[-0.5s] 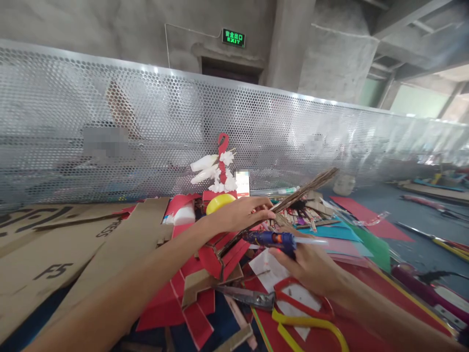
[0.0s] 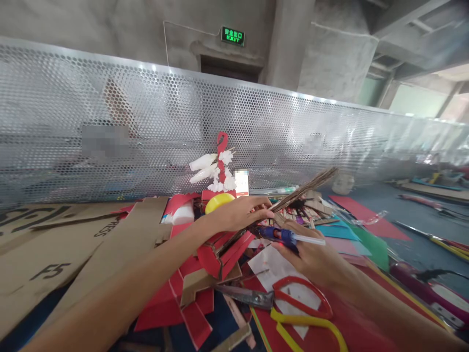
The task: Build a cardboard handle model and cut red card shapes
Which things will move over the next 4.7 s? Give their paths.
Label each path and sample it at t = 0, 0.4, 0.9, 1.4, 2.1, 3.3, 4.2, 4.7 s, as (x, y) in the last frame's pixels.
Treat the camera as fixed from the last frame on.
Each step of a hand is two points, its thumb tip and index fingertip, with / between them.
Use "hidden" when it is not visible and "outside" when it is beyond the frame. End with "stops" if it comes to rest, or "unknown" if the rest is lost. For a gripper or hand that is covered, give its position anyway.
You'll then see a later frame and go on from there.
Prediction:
blue hot glue gun: (282, 236) (279, 243) (284, 225) (288, 225) (268, 258) (273, 252) stops
red box model with cardboard handle: (234, 244) (235, 244) (232, 243) (229, 234) (227, 239) (223, 242) stops
left hand: (275, 213)/(272, 215) (275, 213)/(273, 214) (272, 208)/(268, 213) (254, 194)/(249, 204) (254, 197)/(246, 206) (255, 200)/(245, 208) (256, 201)/(249, 210) (255, 202)/(252, 210)
right hand: (275, 243)/(272, 233) (273, 250)/(270, 246) (280, 238)/(277, 240) (286, 244)/(293, 247) (275, 270)/(273, 258) (238, 232)/(227, 239) (228, 266)/(219, 239) (223, 277)/(214, 241)

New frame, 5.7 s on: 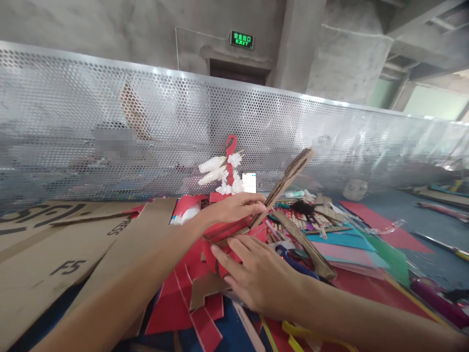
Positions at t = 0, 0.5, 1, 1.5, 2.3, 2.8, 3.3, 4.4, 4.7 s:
red cardboard strip: (200, 313) (200, 313) (200, 313) (200, 313) (200, 313) (200, 313) (200, 313) (218, 253) (219, 236)
right hand: (226, 279)/(213, 249) (236, 273)/(218, 252) (229, 276)/(215, 247) (244, 267)/(234, 241) (243, 257)/(233, 238) (232, 264)/(217, 244) outside/(205, 317) (253, 235)/(245, 240) (255, 232)/(247, 235)

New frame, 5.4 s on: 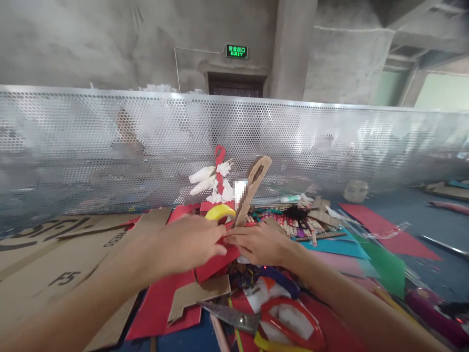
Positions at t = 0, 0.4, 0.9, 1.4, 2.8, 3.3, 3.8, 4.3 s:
red cardboard strip: (213, 242) (201, 239) (204, 238) (215, 239) (219, 241) stops
pink pen: (220, 334) (220, 334) (220, 334) (220, 334) (220, 334) (214, 325) (210, 318) (262, 244)
left hand: (220, 247)/(211, 245) (206, 261)/(223, 246) (200, 256)/(222, 240) (205, 253)/(226, 241) (211, 244)/(225, 243) stops
right hand: (240, 245)/(224, 244) (240, 242)/(228, 243) (243, 233)/(229, 234) (242, 233)/(229, 234) (264, 279)/(271, 283) outside/(215, 349) (208, 346)/(200, 330) (264, 250)/(253, 253)

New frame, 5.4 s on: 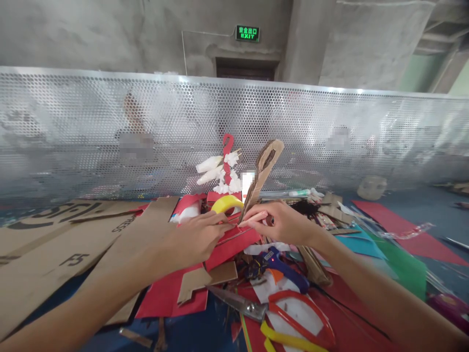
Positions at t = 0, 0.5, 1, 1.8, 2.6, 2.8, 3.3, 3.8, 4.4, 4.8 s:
red cardboard strip: (226, 235) (226, 235) (226, 235) (226, 235) (211, 252) (210, 252) (208, 252) (208, 250) stops
pink pen: (254, 219) (252, 220) (254, 218) (254, 219) (238, 224) (237, 226) (237, 228) (235, 228) (238, 225) (238, 225)
left hand: (215, 233)/(237, 228) (217, 232)/(237, 230) (216, 233)/(237, 229) (217, 233)/(237, 228) (213, 233)/(232, 237) (215, 232)/(230, 237) (210, 233)/(229, 239) (197, 256)/(206, 233) (205, 250)/(205, 240) (212, 245)/(203, 242)
right hand: (249, 224)/(243, 225) (248, 225)/(242, 226) (250, 223)/(244, 225) (251, 224)/(244, 225) (237, 241)/(227, 225) (236, 241)/(227, 226) (238, 238)/(232, 234) (238, 239)/(235, 238) (235, 242)/(231, 228) (236, 244)/(231, 229)

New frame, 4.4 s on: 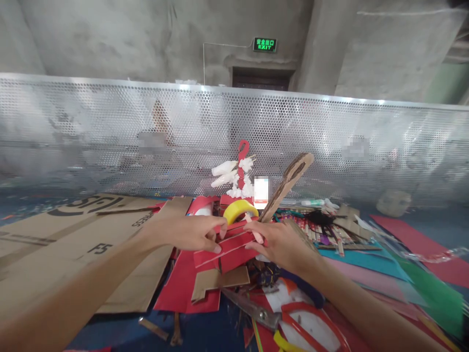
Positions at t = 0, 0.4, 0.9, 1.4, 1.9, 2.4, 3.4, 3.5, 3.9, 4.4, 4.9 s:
red box model with cardboard handle: (242, 245) (241, 245) (241, 245) (241, 245) (241, 245) (241, 245) (241, 245) (241, 245) (243, 244) (245, 235) (250, 245)
red cardboard strip: (224, 249) (223, 248) (221, 250) (215, 251) (220, 248) (220, 248) (220, 248) (220, 248) (224, 237) (213, 259) (220, 278)
pink pen: (254, 229) (254, 230) (245, 228) (237, 241) (239, 239) (240, 239) (241, 241) (243, 239) (270, 213) (248, 184) (282, 250)
left hand: (221, 251)/(220, 241) (228, 246)/(219, 242) (229, 246)/(221, 241) (215, 247)/(212, 243) (216, 249)/(198, 249) (213, 249)/(199, 250) (214, 249)/(198, 249) (214, 249)/(199, 251) (216, 246)/(207, 251) (202, 255)/(191, 260) (205, 268)/(202, 279)
right hand: (249, 246)/(245, 231) (250, 248)/(245, 232) (242, 231)/(231, 221) (233, 250)/(221, 231) (233, 243)/(224, 233) (235, 242)/(225, 240) (236, 242)/(226, 243) (238, 241)/(229, 243) (264, 213)/(248, 212) (243, 182)/(232, 187) (273, 255)/(265, 258)

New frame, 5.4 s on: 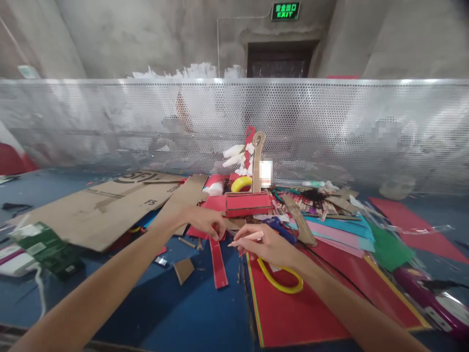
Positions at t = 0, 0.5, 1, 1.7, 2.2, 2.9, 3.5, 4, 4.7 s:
pink pen: (246, 240) (237, 239) (235, 240) (239, 258) (240, 260) (241, 260) (241, 259) (240, 256) (239, 254)
left hand: (217, 241)/(220, 244) (222, 242)/(223, 241) (223, 241)/(225, 239) (224, 238)/(225, 234) (220, 241)/(221, 237) (219, 251)/(213, 243) stops
right hand: (240, 243)/(236, 244) (236, 242)/(231, 244) (233, 241)/(230, 245) (237, 260)/(239, 262) (239, 265)/(240, 266) (240, 264)/(240, 265) (240, 263)/(239, 263) (241, 259)/(240, 259) (237, 256)/(239, 257)

